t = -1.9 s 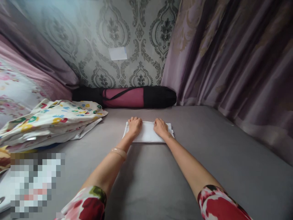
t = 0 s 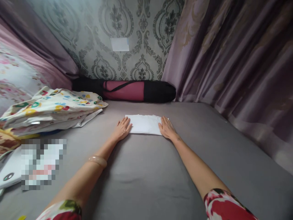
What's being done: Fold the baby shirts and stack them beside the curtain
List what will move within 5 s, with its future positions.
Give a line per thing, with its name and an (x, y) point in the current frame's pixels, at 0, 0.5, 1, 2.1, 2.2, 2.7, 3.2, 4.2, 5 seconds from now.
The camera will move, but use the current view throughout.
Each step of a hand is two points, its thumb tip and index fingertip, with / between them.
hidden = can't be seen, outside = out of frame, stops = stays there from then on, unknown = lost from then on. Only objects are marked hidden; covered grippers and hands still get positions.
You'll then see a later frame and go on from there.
left hand: (131, 125)/(130, 119) (130, 124)/(129, 119) (129, 124)/(129, 119) (124, 121)/(126, 117) (123, 121)/(125, 116) (121, 119)/(124, 116) (128, 122)/(130, 118) (142, 124)/(142, 118) (137, 120)/(136, 116)
right hand: (159, 124)/(162, 118) (153, 122)/(154, 117) (145, 122)/(146, 117) (132, 121)/(135, 115) (131, 121)/(134, 115) (123, 123)/(126, 116) (134, 119)/(137, 113) (151, 123)/(152, 117) (157, 121)/(159, 117)

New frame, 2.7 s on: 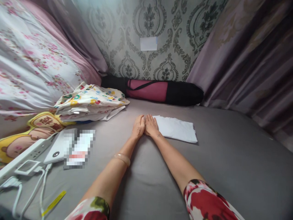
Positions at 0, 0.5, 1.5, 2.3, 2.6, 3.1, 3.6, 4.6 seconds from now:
folded white baby shirt: (170, 128) (169, 127) (168, 128) (167, 128) (167, 128) (169, 126) (172, 140) (168, 141)
left hand: (143, 118)/(145, 115) (149, 123)/(150, 118) (163, 126)/(163, 120) (157, 121)/(156, 117) (154, 119)/(153, 116) (155, 115)/(154, 115) (148, 135)/(151, 134) (165, 139)/(163, 131)
right hand: (144, 122)/(146, 115) (156, 120)/(158, 114) (173, 126)/(173, 120) (180, 126)/(180, 121) (182, 124)/(181, 121) (188, 122)/(188, 121) (200, 146)/(191, 143) (168, 140)/(166, 130)

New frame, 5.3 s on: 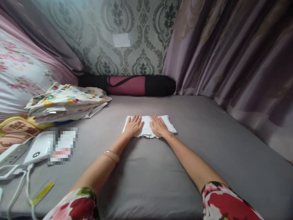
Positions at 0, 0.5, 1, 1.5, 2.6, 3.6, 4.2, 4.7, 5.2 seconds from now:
folded white baby shirt: (148, 126) (149, 127) (148, 127) (150, 126) (150, 126) (148, 126) (144, 126) (182, 130) (238, 137)
left hand: (143, 123)/(141, 118) (138, 123)/(136, 118) (131, 125)/(131, 120) (127, 125)/(128, 118) (122, 123)/(125, 116) (130, 122)/(125, 125) (130, 123)/(130, 117) (175, 119)/(173, 117) (218, 131)/(219, 127)

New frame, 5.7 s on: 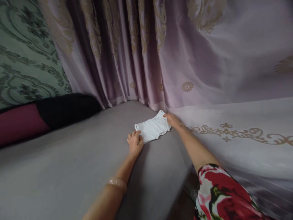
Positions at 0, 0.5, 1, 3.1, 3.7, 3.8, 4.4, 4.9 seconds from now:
folded white baby shirt: (152, 128) (152, 127) (151, 127) (114, 160) stops
colorful letter-print baby shirt: hidden hidden hidden hidden hidden hidden (6, 182) (22, 160)
right hand: (169, 118)/(163, 116) (169, 121)/(164, 118) (156, 119)/(157, 116) unknown

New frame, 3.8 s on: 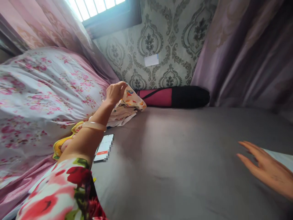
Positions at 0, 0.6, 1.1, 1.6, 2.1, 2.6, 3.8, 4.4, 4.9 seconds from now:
colorful letter-print baby shirt: (130, 98) (171, 128) (183, 123) (187, 135) (182, 156) (181, 157) (184, 159) (183, 158) (195, 124)
left hand: (126, 86)/(126, 87) (174, 96)/(176, 94) (171, 98)/(170, 91) (157, 115)/(155, 117) (162, 155)/(163, 155) (172, 152)/(168, 153) (164, 154)/(164, 156) (161, 151)/(158, 148) (151, 95)/(152, 94)
right hand: (237, 154)/(235, 140) (193, 147)/(195, 134) (208, 126)/(202, 128) (222, 128)/(214, 130) (214, 172)/(212, 172) (193, 157)/(195, 161) (205, 158)/(203, 168) (204, 159)/(203, 161) (220, 91)/(216, 88)

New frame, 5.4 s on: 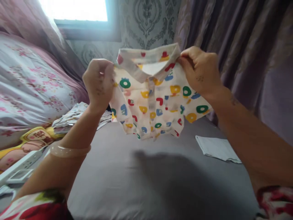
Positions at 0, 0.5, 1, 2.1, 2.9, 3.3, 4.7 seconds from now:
colorful letter-print baby shirt: (153, 101) (154, 113) (154, 115) (151, 119) (148, 120) (150, 161) (147, 158)
left hand: (114, 69)/(115, 69) (128, 94)/(128, 95) (130, 85)/(130, 88) (129, 89)/(130, 89) (97, 94)/(99, 88) (92, 99)/(100, 91) (134, 123)/(136, 122)
right hand: (175, 63)/(172, 66) (165, 85)/(167, 88) (164, 84)/(165, 87) (164, 86)/(166, 90) (181, 89)/(171, 84) (184, 92)/(175, 90) (155, 123)/(156, 124)

